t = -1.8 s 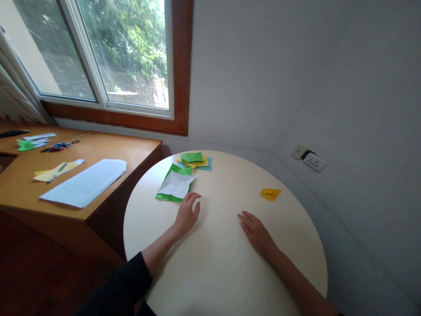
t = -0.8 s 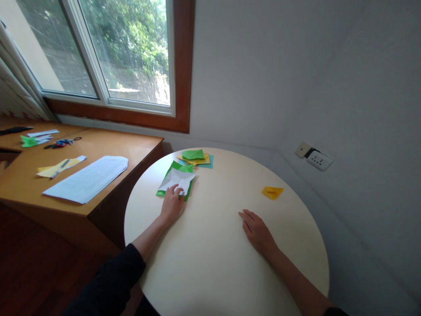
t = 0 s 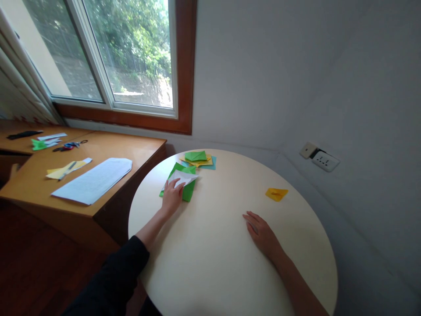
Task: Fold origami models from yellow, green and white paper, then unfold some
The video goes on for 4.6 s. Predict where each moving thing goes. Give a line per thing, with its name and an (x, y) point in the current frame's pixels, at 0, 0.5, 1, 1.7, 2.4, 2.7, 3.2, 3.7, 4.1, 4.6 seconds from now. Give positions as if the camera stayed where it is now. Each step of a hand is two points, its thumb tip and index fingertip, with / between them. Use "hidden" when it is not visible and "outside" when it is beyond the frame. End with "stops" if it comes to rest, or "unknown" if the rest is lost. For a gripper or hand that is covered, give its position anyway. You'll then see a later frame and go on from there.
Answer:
small creased white paper square: (184, 178) (188, 181) (217, 226) (225, 231) (223, 232) (223, 227) (223, 214) (226, 207) stops
left hand: (182, 187)/(186, 184) (181, 172)/(182, 178) (205, 203)/(207, 205) (223, 238)/(223, 220) (225, 246)/(224, 226) (228, 256)/(230, 238) (226, 237)/(225, 223) (223, 219)/(225, 214) (218, 227)/(220, 220) (230, 221)/(230, 210)
right hand: (248, 223)/(242, 216) (249, 220)/(243, 217) (232, 224)/(225, 219) (232, 225)/(235, 206) (229, 228)/(225, 216) (231, 223)/(228, 210) (232, 213)/(233, 203) (226, 210)/(222, 202) (232, 201)/(231, 192) (231, 201)/(230, 193)

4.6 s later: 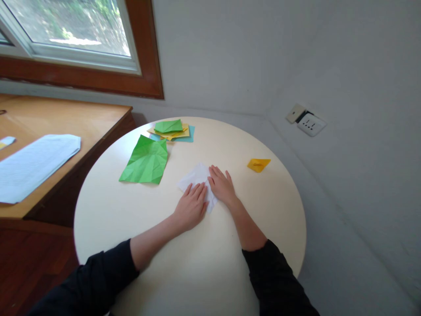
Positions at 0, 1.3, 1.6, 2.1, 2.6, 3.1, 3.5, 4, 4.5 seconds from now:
small creased white paper square: (203, 186) (202, 188) (203, 188) (200, 186) (199, 181) (197, 175) (192, 168) (162, 156) (159, 157)
large creased green paper sheet: (146, 162) (146, 162) (146, 162) (149, 162) (151, 163) (142, 156) (132, 150) (137, 149) (150, 153)
left hand: (206, 201)/(207, 188) (204, 202)/(205, 194) (193, 188)/(197, 179) (144, 160)/(142, 158) (139, 162)/(140, 162) (124, 158)/(121, 155) (123, 156)/(120, 152) (124, 153)/(124, 150) (134, 153)/(136, 152)
right hand: (210, 177)/(209, 168) (211, 176)/(209, 167) (209, 174)/(212, 162) (201, 188)/(198, 183) (202, 183)/(199, 176) (203, 185)/(197, 182) (196, 184)/(190, 177) (159, 175)/(158, 174) unknown

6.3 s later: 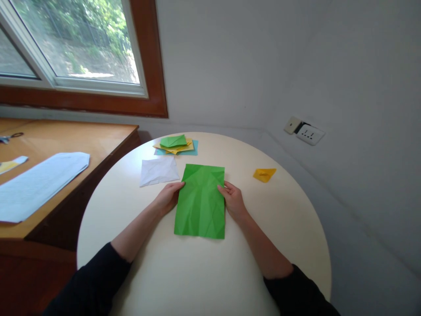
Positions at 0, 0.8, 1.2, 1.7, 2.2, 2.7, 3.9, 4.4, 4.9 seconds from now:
large creased green paper sheet: (201, 200) (201, 209) (202, 209) (203, 207) (205, 205) (200, 205) (199, 206) (198, 212) (198, 214)
left hand: (185, 184)/(191, 184) (183, 182)/(190, 180) (184, 182)/(191, 182) (185, 182)/(190, 182) (182, 180)/(189, 180) (182, 179)/(189, 179) (189, 184)/(192, 181) (192, 189)/(192, 185) (193, 191)/(194, 185)
right hand: (217, 187)/(215, 182) (216, 187)/(219, 194) (216, 186)/(218, 193) (217, 186)/(218, 192) (222, 182)/(219, 187) (222, 181)/(219, 185) (220, 183)/(218, 188) (219, 186)/(216, 187) (217, 187)/(213, 189)

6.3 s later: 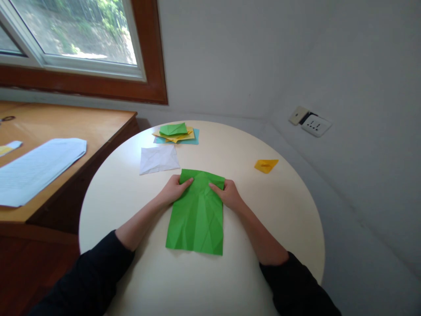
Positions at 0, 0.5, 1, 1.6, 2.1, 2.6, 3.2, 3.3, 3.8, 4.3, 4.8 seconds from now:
left hand: (196, 180)/(196, 183) (196, 182)/(196, 169) (197, 191)/(200, 171) (195, 185)/(199, 172) (196, 182)/(198, 174) (198, 186)/(198, 172) (196, 190)/(192, 163) (196, 190)/(193, 163) (197, 192)/(194, 165) (194, 192)/(198, 169) (193, 192)/(199, 170)
right hand: (208, 185)/(209, 186) (211, 182)/(213, 176) (212, 184)/(210, 179) (212, 186)/(208, 181) (208, 190)/(205, 182) (207, 189)/(203, 182) (206, 190)/(204, 181) (206, 190)/(204, 181) (205, 191)/(204, 182) (205, 191)/(205, 173) (205, 191)/(206, 171)

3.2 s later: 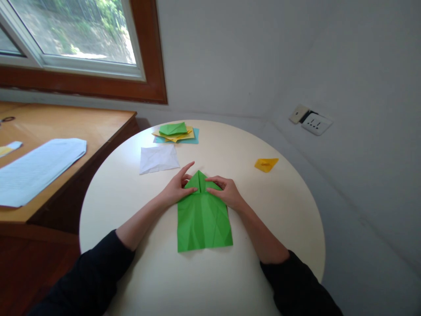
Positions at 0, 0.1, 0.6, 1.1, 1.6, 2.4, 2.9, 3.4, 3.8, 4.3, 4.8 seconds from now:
left hand: (197, 189)/(193, 162) (197, 190)/(193, 163) (198, 192)/(195, 164) (195, 191)/(199, 168) (194, 192)/(200, 170) (193, 192)/(201, 169) (196, 194)/(201, 189) (196, 196)/(200, 192) (202, 205)/(195, 201) (196, 197)/(200, 194) (204, 211)/(201, 201)
right hand: (207, 190)/(205, 181) (207, 189)/(205, 181) (206, 190)/(205, 181) (206, 190)/(206, 173) (206, 191)/(206, 170) (208, 192)/(206, 187) (212, 193)/(208, 192) (214, 194)/(208, 193) (214, 195)/(207, 194) (210, 193)/(205, 192) (214, 195)/(206, 195)

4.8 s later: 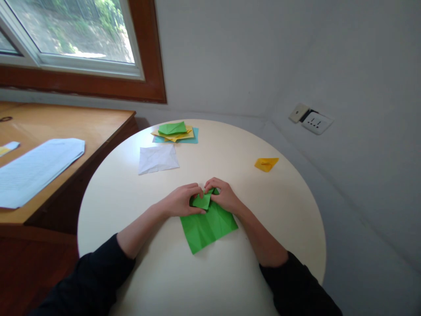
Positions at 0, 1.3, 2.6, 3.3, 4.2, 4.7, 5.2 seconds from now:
large creased green paper sheet: (207, 220) (206, 211) (209, 210) (207, 215) (206, 217) (206, 215) (206, 224)
left hand: (204, 212)/(201, 202) (196, 192)/(199, 192) (190, 215)/(189, 208) (191, 228)/(188, 220) (190, 229)/(188, 223) (191, 230)/(189, 223) (189, 241)/(189, 232)
right hand: (214, 195)/(207, 195) (218, 182)/(212, 178) (220, 221)/(210, 211) (214, 224)/(208, 218) (213, 224)/(207, 219) (213, 225)/(207, 219) (212, 234)/(205, 229)

